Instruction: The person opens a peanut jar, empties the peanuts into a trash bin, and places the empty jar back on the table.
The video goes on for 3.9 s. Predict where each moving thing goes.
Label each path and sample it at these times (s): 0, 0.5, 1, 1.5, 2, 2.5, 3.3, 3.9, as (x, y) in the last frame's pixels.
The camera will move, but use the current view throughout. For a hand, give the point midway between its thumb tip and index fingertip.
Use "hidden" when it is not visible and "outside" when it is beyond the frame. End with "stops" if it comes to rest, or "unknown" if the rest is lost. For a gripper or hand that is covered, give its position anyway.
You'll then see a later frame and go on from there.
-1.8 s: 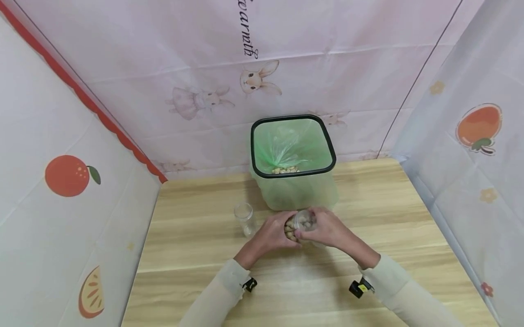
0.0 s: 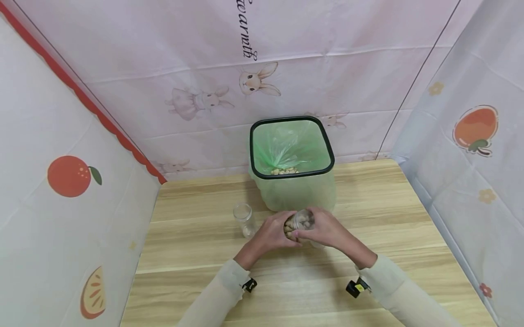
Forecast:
large clear round jar lid: (305, 220) (304, 220) (303, 223) (304, 227) (305, 230) (308, 228) (323, 226) (338, 226)
right hand: (295, 222) (296, 220) (295, 223) (295, 225) (295, 229) (298, 227) (311, 223) (328, 225)

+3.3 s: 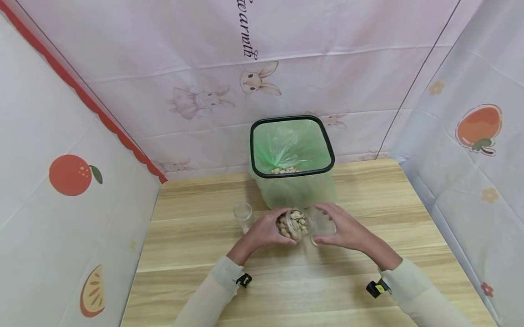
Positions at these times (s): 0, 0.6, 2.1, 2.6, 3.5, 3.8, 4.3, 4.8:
clear plastic peanut jar: (292, 224) (292, 222) (286, 209) (281, 202) (261, 177) (258, 171) (249, 156) (249, 148)
large clear round jar lid: (323, 224) (338, 225) (347, 235) stops
peanuts in shells: (292, 224) (292, 222) (286, 209) (280, 202) (261, 177) (257, 171) (249, 156) (248, 148)
left hand: (290, 226) (287, 222) (282, 210) (276, 203) (260, 178) (256, 171) (249, 157) (246, 148)
right hand: (311, 222) (328, 224) (338, 234) stops

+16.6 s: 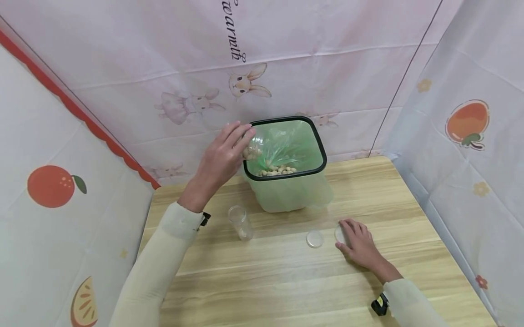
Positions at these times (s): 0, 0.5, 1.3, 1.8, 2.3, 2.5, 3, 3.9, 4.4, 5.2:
clear plastic peanut jar: (251, 144) (251, 144) (253, 143) (254, 144) (255, 144) (254, 144) (253, 149) (242, 151) (249, 166) (286, 216)
peanuts in shells: (251, 153) (248, 153) (277, 170) stops
left hand: (243, 138) (243, 137) (245, 136) (248, 136) (249, 136) (247, 136) (245, 146) (238, 153) (244, 167) (280, 217)

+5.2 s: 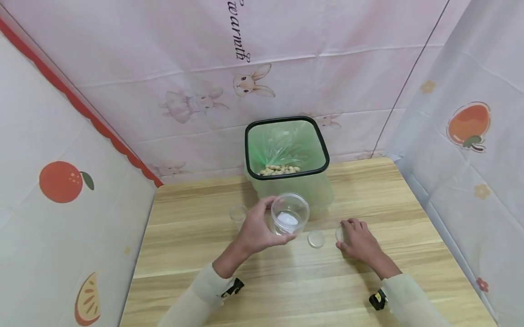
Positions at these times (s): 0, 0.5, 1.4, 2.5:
clear plastic peanut jar: (288, 215) (288, 226) (282, 231) (281, 240)
left hand: (282, 216) (282, 227) (279, 231) (275, 240)

